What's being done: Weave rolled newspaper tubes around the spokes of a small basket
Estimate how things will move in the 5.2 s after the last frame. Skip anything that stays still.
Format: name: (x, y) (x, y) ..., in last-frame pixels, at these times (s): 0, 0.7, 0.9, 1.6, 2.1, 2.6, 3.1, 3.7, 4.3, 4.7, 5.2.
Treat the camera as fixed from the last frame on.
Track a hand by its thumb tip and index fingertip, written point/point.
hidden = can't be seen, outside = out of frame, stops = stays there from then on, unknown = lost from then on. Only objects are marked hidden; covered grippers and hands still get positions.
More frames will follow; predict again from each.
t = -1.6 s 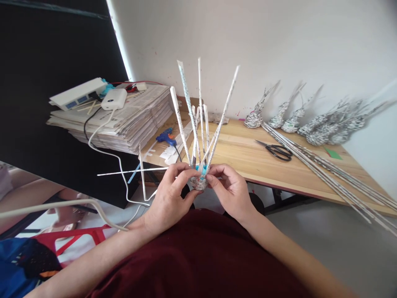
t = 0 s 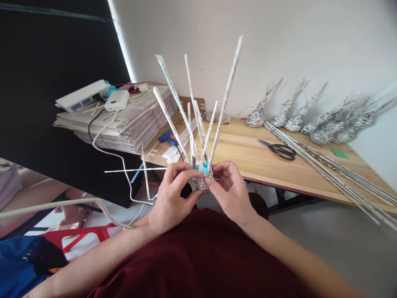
small woven newspaper basket with spokes and blue core: (202, 178) (202, 178) (201, 178) (202, 180) (202, 180) (201, 182) (193, 186) (193, 191) (192, 191) (189, 187) (190, 188)
left hand: (200, 186)/(200, 174) (201, 185)/(200, 173) (200, 184)/(199, 172) (201, 186)/(201, 175) (202, 187)/(202, 175) (204, 189)/(203, 176) (197, 188)/(197, 178) (201, 191)/(200, 183) (197, 190)/(198, 183) (196, 187)/(193, 178) (194, 188)/(196, 180)
right hand: (205, 178)/(215, 172) (204, 178)/(214, 170) (203, 179)/(213, 171) (204, 180)/(212, 173) (205, 179)/(212, 173) (205, 180)/(214, 174) (201, 181)/(202, 180) (201, 181)/(201, 182) (201, 177)/(203, 178) (200, 185)/(204, 182) (200, 180)/(203, 183)

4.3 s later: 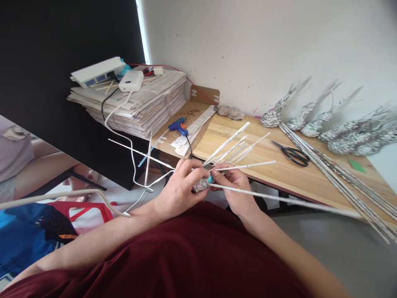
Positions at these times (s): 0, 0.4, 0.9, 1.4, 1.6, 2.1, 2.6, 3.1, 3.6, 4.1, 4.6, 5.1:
small woven newspaper basket with spokes and blue core: (202, 183) (198, 178) (200, 180) (204, 174) (214, 173) (223, 177) (239, 178) (262, 185) (264, 192) (259, 194) (244, 197) (243, 196)
left hand: (206, 183)/(209, 176) (205, 180)/(204, 170) (203, 180)/(207, 172) (208, 178)/(208, 171) (216, 184)/(222, 173) (221, 195)/(232, 183) (210, 182)/(218, 182) (219, 178)/(215, 158) (202, 147)/(204, 163) (214, 168)/(214, 177) (241, 185)/(237, 184) (242, 189)/(234, 187)
right hand: (213, 170)/(214, 172) (211, 178)/(214, 175) (212, 173)/(213, 176) (216, 172)/(214, 176) (222, 170)/(213, 177) (232, 168)/(222, 171) (250, 168)/(234, 169) (275, 174)/(253, 172) (266, 180)/(251, 178) (265, 179)/(245, 180) (253, 181)/(236, 181) (250, 180)/(233, 181)

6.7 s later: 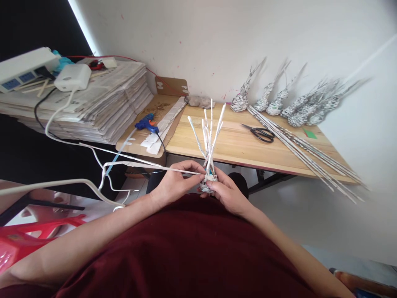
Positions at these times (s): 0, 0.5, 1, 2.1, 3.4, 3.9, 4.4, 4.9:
small woven newspaper basket with spokes and blue core: (209, 181) (212, 177) (212, 175) (101, 166) (70, 152) (90, 153) (92, 155) (98, 156)
blue hot glue gun: (145, 123) (145, 123) (145, 123) (145, 123) (168, 118) (163, 150) (164, 152) (169, 152)
left hand: (207, 176)/(204, 175) (208, 179)/(206, 179) (209, 178)/(206, 174) (89, 172)/(101, 152) (51, 156)/(76, 140) (73, 156)/(94, 139) (72, 154)/(104, 149) (77, 152)/(106, 141)
right hand: (205, 182)/(202, 172) (208, 181)/(206, 164) (207, 181)/(209, 154) (151, 143)/(150, 142) (167, 133)/(176, 141) (159, 171)/(161, 172) (155, 175)/(159, 171) (159, 177)/(160, 168)

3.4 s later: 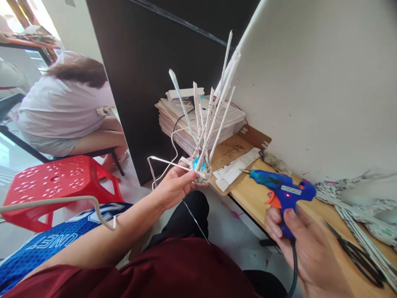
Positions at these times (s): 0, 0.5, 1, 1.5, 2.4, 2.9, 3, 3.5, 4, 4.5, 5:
small woven newspaper basket with spokes and blue core: (200, 171) (218, 184) (221, 190) (220, 190) (220, 190) (219, 189) (219, 189) (215, 185) (214, 185) stops
blue hot glue gun: (283, 190) (276, 224) (276, 226) (273, 225) (270, 224) (269, 223) (269, 223) (273, 227) (265, 223) (260, 219) (258, 222)
left hand: (198, 172)/(202, 161) (215, 186)/(219, 172) (219, 185)/(224, 185) (219, 184)/(224, 177) (218, 182)/(225, 182) (217, 181)/(222, 182) (217, 182)/(222, 182) (216, 182)/(214, 172) (216, 183)/(214, 169) (215, 182)/(212, 171) (214, 183)/(210, 169)
right hand: (281, 207)/(278, 214) (269, 247)/(260, 243) (261, 247)/(255, 237) (255, 244)/(251, 229) (253, 240)/(250, 228) (253, 238)/(251, 230) (253, 238)/(252, 231) (254, 239)/(253, 235) (250, 237)/(249, 230) (249, 232)/(250, 224) (246, 237)/(245, 223)

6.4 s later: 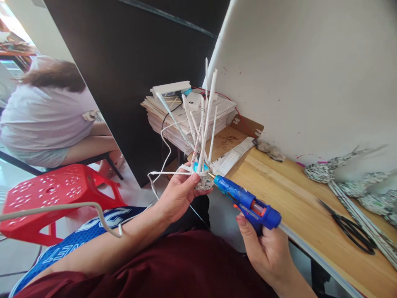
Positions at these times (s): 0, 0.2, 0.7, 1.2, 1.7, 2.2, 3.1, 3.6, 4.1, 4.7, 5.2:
small woven newspaper basket with spokes and blue core: (203, 177) (203, 177) (203, 179) (203, 178) (200, 178) (171, 165) (200, 176) (253, 208) (263, 217) (253, 227) (254, 229)
blue hot glue gun: (248, 204) (251, 207) (246, 208) (247, 204) (242, 202) (241, 146) (220, 153) stops
left hand: (202, 174)/(199, 165) (201, 174)/(201, 165) (201, 173)/(202, 167) (200, 173)/(202, 167) (197, 173)/(198, 166) (166, 162)/(169, 155) (195, 176)/(202, 164) (247, 203)/(244, 190) (244, 208)/(230, 221) (253, 220)/(247, 211) (252, 215)/(246, 207)
right hand: (239, 219)/(237, 207) (240, 222)/(237, 208) (238, 221)/(237, 208) (237, 219)/(236, 206) (234, 217)/(232, 205) (241, 152)/(242, 148) (205, 199)/(209, 167) (248, 225)/(247, 197) (252, 223)/(254, 210) (241, 234)/(242, 216) (244, 233)/(242, 219)

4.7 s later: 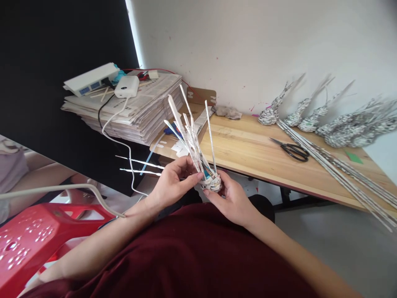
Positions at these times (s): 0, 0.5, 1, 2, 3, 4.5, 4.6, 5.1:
small woven newspaper basket with spokes and blue core: (211, 180) (213, 181) (212, 183) (214, 182) (212, 188) (210, 190) (210, 190) (208, 192)
left hand: (205, 175)/(202, 170) (205, 172)/(203, 167) (205, 179)/(199, 177) (196, 174)/(192, 175) (204, 180)/(205, 179) (201, 187)/(203, 184) (202, 186)/(202, 185) (198, 190)/(202, 188)
right hand: (205, 190)/(204, 176) (207, 188)/(206, 179) (207, 188)/(207, 184) (209, 188)/(210, 184) (207, 190)/(206, 187) (206, 189)/(205, 192) stops

